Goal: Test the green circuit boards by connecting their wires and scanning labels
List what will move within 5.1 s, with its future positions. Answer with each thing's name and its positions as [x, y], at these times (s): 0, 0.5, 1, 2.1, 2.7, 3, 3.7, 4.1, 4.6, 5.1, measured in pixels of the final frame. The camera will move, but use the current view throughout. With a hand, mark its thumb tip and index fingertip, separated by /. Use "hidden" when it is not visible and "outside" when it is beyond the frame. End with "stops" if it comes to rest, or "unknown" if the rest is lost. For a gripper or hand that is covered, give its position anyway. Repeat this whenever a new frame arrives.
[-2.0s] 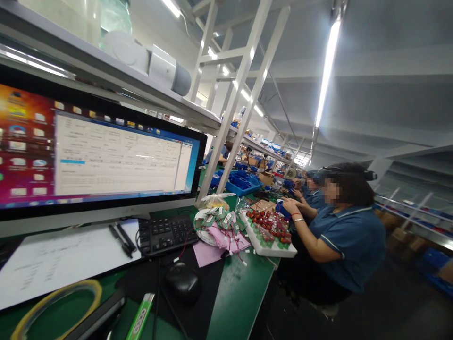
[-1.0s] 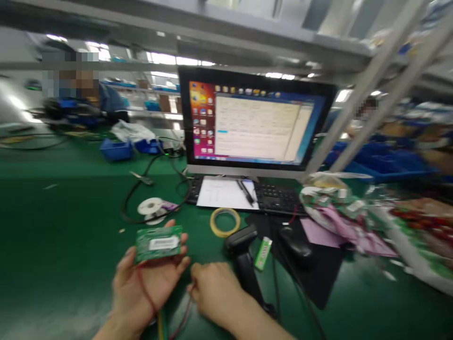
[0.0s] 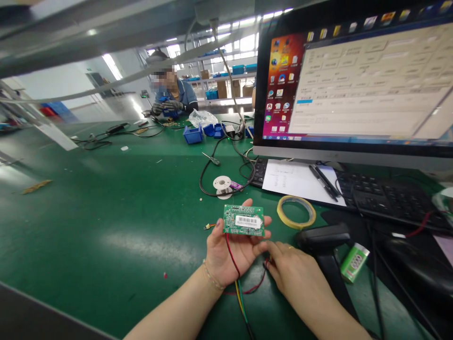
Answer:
green circuit board with barcode label and red wires: [244, 221] [245, 223] [245, 222] [248, 226] [250, 228] [250, 227] [252, 230] [253, 230] [271, 240] [272, 239]
green and red cylindrical battery: hidden [270, 260] [271, 260] [282, 262] stops
left hand: [223, 218]/[249, 201] [223, 219]/[250, 202] [221, 220]/[250, 202] [229, 223]/[254, 205] [226, 224]/[256, 206] [226, 227]/[255, 206] [228, 228]/[258, 207] [230, 232]/[258, 208] [262, 259]/[267, 214] [279, 269]/[255, 205]
right hand: [273, 258]/[266, 253] [272, 261]/[267, 252] [274, 263]/[267, 252] [284, 248]/[282, 251] [284, 251]/[282, 253] [284, 253]/[282, 253] [287, 261]/[284, 255] [285, 261]/[283, 257] [283, 254]/[277, 250] [280, 252]/[276, 250]

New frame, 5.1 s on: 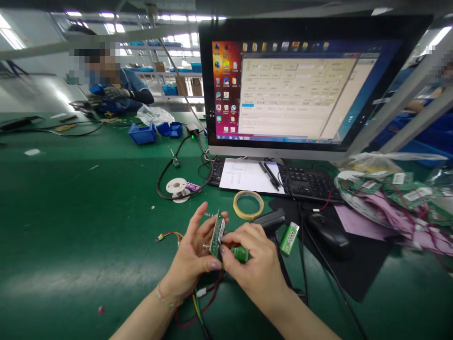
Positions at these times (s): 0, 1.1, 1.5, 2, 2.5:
left hand: [222, 263]/[205, 205] [206, 259]/[214, 209] [195, 237]/[217, 212] [195, 233]/[220, 214] [212, 257]/[221, 213]
right hand: [225, 245]/[222, 244] [240, 233]/[240, 239] [240, 235]/[239, 239] [242, 233]/[242, 239] [229, 243]/[239, 248]

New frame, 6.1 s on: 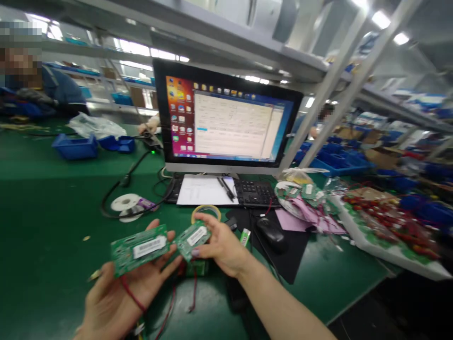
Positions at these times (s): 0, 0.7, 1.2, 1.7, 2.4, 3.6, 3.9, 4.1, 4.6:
green circuit board with barcode label and red wires: [140, 249] [157, 247] [159, 250] [160, 251] [160, 251] [165, 246] [155, 249] stops
green circuit board with barcode label and red wires: [193, 239] [206, 233] [206, 234] [208, 234] [209, 234] [205, 235] stops
left hand: [109, 255]/[153, 225] [133, 249]/[166, 226] [134, 253]/[168, 227] [135, 253]/[168, 227] [137, 253]/[168, 229] [142, 245]/[171, 228] [149, 247]/[164, 230] [144, 245]/[163, 230] [148, 246]/[160, 230]
right hand: [190, 260]/[194, 217] [199, 246]/[214, 212] [199, 246]/[215, 212] [201, 244]/[216, 211] [201, 245]/[218, 211] [196, 246]/[214, 213] [194, 247]/[211, 215] stops

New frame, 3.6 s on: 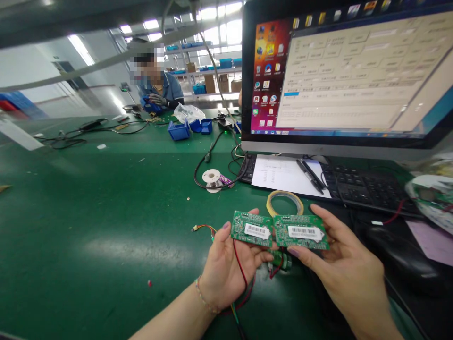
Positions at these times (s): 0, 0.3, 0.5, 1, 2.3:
green circuit board with barcode label and red wires: [252, 229] [241, 227] [241, 226] [241, 226] [240, 233]
left hand: [232, 221]/[257, 211] [237, 224]/[247, 210] [233, 220]/[246, 210] [238, 224]/[243, 209] [209, 215]/[247, 202]

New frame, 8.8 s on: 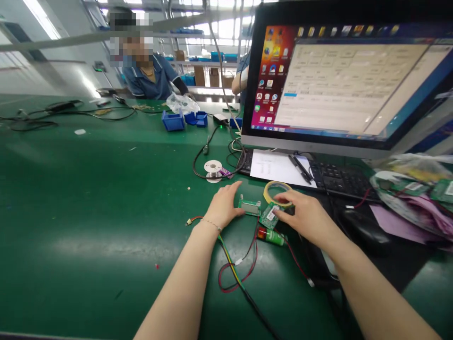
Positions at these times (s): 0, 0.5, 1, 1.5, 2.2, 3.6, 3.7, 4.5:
green circuit board with barcode label and red wires: [250, 207] [241, 204] [247, 205] [239, 195] [244, 200] [239, 191] [236, 193] [236, 196]
green and red cylindrical battery: [271, 236] [271, 236] [271, 236] [271, 236] [271, 236] [271, 236] [271, 236] [258, 257]
left hand: [242, 214]/[241, 184] [239, 213]/[237, 183] [266, 217]/[252, 188] [243, 200]/[231, 179] [254, 212]/[244, 184] [250, 202]/[239, 181] [247, 202]/[239, 181] [241, 210]/[229, 181]
right hand: [275, 210]/[273, 201] [284, 218]/[269, 203] [284, 216]/[275, 200] [285, 216]/[275, 202] [284, 216]/[280, 204] [288, 211]/[284, 207] [288, 211]/[285, 207] [257, 256]/[258, 251]

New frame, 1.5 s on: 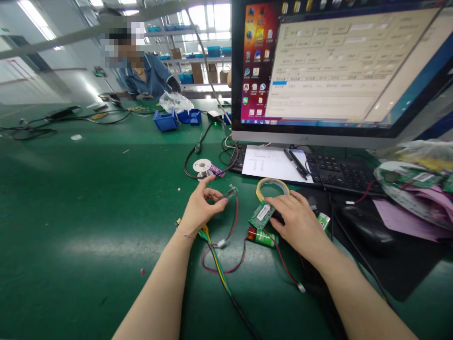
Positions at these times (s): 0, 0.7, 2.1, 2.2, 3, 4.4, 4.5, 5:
green circuit board with barcode label and red wires: [226, 195] [225, 201] [221, 191] [216, 194] [216, 197] [216, 190] [223, 195] [233, 197]
green and red cylindrical battery: [262, 237] [262, 237] [262, 237] [262, 237] [247, 260] hidden hidden [259, 259]
left hand: [230, 201]/[218, 178] [231, 216]/[227, 184] [230, 203]/[221, 181] [225, 204]/[220, 180] [218, 213]/[209, 181] [225, 203]/[213, 179] [232, 209]/[220, 181] [244, 214]/[233, 187]
right hand: [276, 216]/[265, 201] [270, 218]/[265, 205] [274, 212]/[271, 206] [275, 211]/[272, 207] [246, 259]/[247, 254] [240, 263]/[241, 258] [240, 261]/[242, 255] [259, 232]/[258, 237]

